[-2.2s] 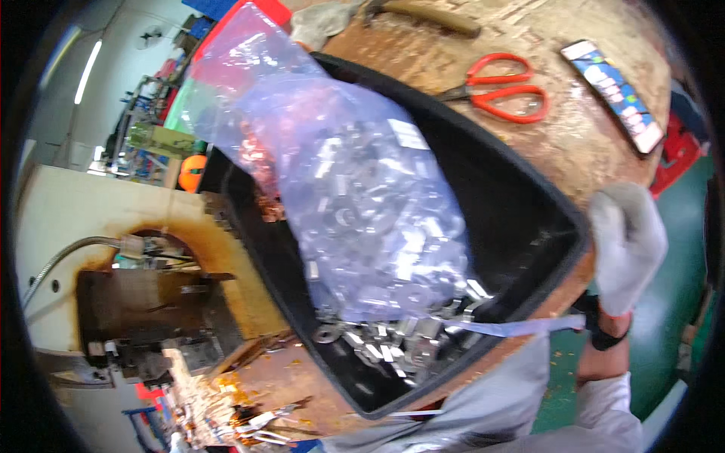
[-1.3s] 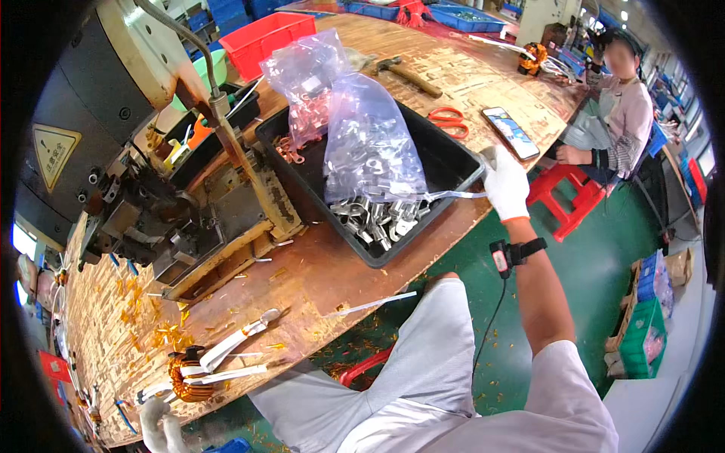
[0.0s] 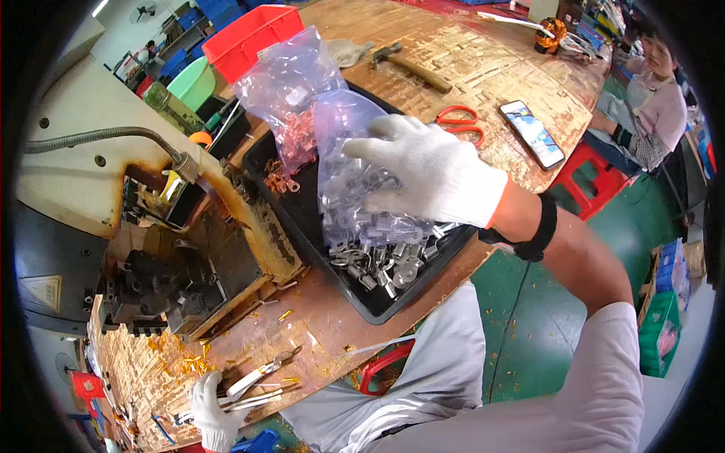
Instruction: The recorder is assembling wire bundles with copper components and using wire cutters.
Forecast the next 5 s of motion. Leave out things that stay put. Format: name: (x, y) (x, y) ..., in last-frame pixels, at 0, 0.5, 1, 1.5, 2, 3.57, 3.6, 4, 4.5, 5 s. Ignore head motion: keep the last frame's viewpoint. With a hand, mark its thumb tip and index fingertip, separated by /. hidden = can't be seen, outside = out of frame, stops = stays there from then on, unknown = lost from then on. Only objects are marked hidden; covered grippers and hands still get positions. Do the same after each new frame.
clear plastic bag of silver terminals: (357, 181) (365, 150) (341, 177) (364, 183) (335, 188) (323, 176) (322, 175) (309, 174) (325, 183) (315, 175)
right hand: (374, 201)/(360, 151) (354, 237)/(338, 232) (369, 194)/(369, 165) (357, 144)/(361, 137) (352, 156)/(357, 137) (358, 233)/(366, 224) (357, 229)/(369, 222) (339, 195)/(350, 190) (373, 235)/(372, 228) (362, 196)/(342, 181)

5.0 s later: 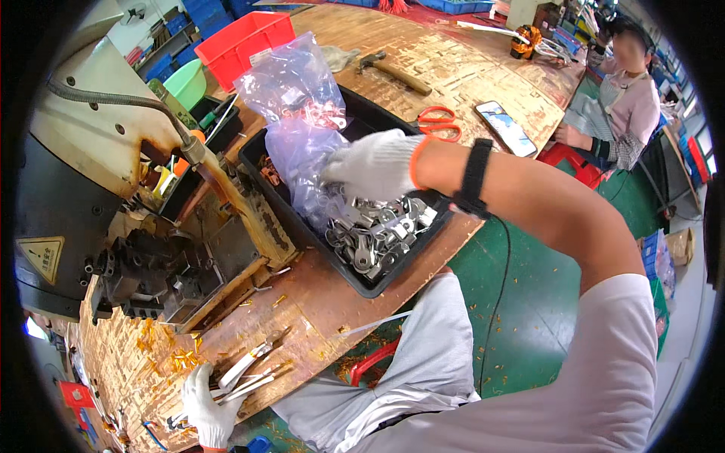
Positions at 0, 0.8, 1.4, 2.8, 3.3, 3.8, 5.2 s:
clear plastic bag of silver terminals: (308, 168) (320, 188) (327, 164) stops
left hand: (236, 397)/(205, 368) (237, 401)/(205, 372) (240, 396)/(208, 368) (243, 393)/(211, 360) (225, 393)/(198, 357) (246, 390)/(215, 357) outside/(414, 445)
right hand: (352, 185)/(333, 172) (304, 139)/(309, 126) (428, 242)/(422, 234) (420, 291)/(418, 290) (415, 284)/(419, 292) (442, 387)/(410, 355) (260, 420)/(253, 409)

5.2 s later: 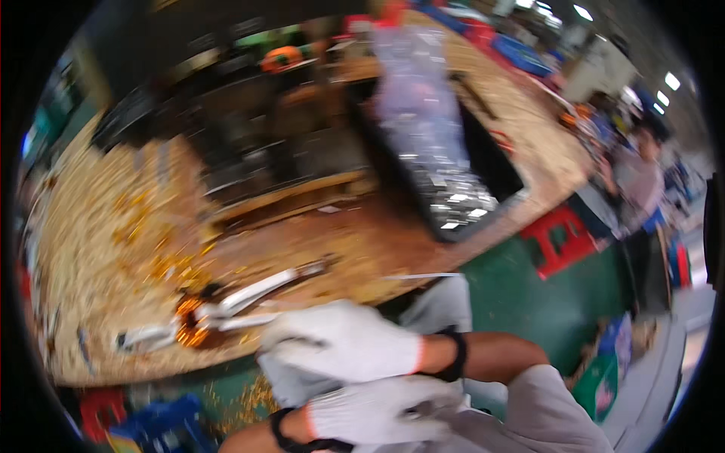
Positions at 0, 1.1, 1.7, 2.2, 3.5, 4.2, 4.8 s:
copper coil with white leads and terminal: (195, 322) (195, 322) (195, 322) (228, 295) (256, 284) (216, 297) (209, 342)
left hand: (446, 424)/(455, 406) (210, 312)/(188, 279) (235, 309)/(221, 271) (238, 307)/(224, 271) (239, 311)/(229, 278) (188, 359)/(189, 342) (204, 344)/(205, 315)
right hand: (294, 348)/(281, 334) (454, 232)/(438, 234) (385, 279)/(378, 269) (251, 301)/(253, 287) (294, 301)/(300, 290) (245, 306)/(244, 288) (324, 322)/(320, 287)

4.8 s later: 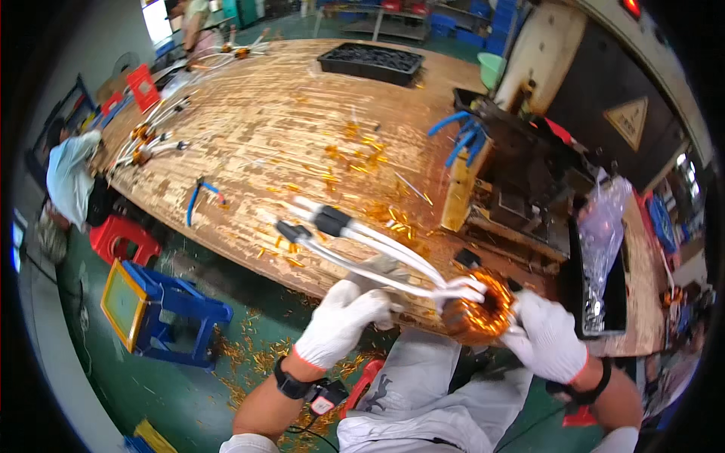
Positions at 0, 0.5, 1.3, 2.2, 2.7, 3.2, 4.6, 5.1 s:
copper coil with white leads and terminal: (478, 306) (504, 353) (656, 343) (659, 305) (655, 294) stops
left hand: (381, 304)/(388, 281) (432, 312)/(434, 274) (392, 286)/(395, 280) (396, 291)/(394, 294) (440, 311)/(438, 303) (443, 317)/(441, 306) (423, 322)/(429, 308) (441, 322)/(445, 320)
right hand: (494, 336)/(503, 312) (511, 372)/(523, 353) (629, 361)/(632, 363) (625, 372)/(633, 369) unknown

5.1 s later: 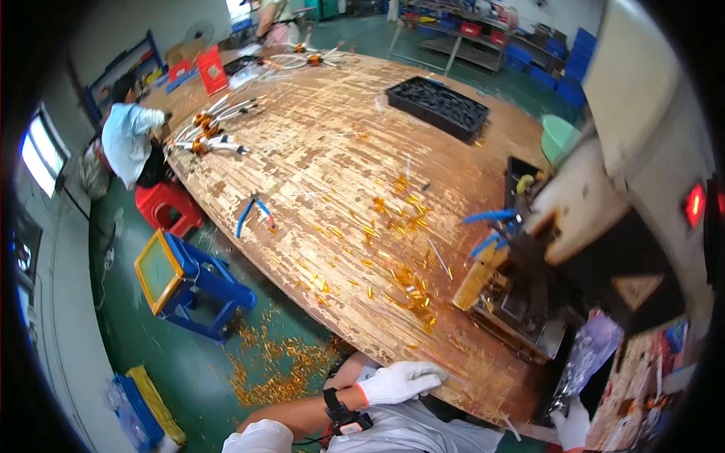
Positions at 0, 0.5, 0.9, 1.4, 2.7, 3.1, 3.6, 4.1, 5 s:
left hand: (439, 381)/(444, 378) (224, 336)/(232, 342) (179, 393)/(186, 397) (170, 372)/(175, 376) (129, 397)/(136, 402) (105, 374)/(110, 377) (93, 321)/(97, 327) (106, 243)/(108, 248) (114, 210)/(114, 214)
right hand: (557, 410)/(570, 396) (399, 366)/(420, 362) (285, 235)/(296, 230) (289, 225)/(296, 216) (156, 269)/(166, 269) (146, 261)/(157, 260) (161, 243)/(167, 241) (159, 236)/(165, 233) (180, 116)/(183, 115)

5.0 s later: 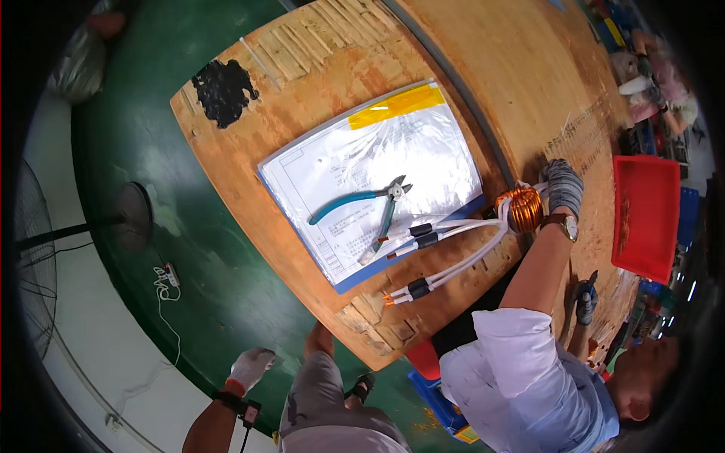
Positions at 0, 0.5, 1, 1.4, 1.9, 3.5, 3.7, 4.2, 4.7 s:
left hand: (270, 355)/(272, 358) (277, 359)/(276, 360) (293, 374)/(293, 365) (422, 408)/(419, 402) (479, 412)/(474, 405) (531, 410)/(526, 409) (485, 444)/(484, 445) (553, 417)/(550, 414) (571, 387)/(571, 382)
right hand: (544, 177)/(547, 181) (487, 287)/(490, 285) (409, 444)/(408, 443) outside outside outside outside outside (547, 412)/(559, 404)

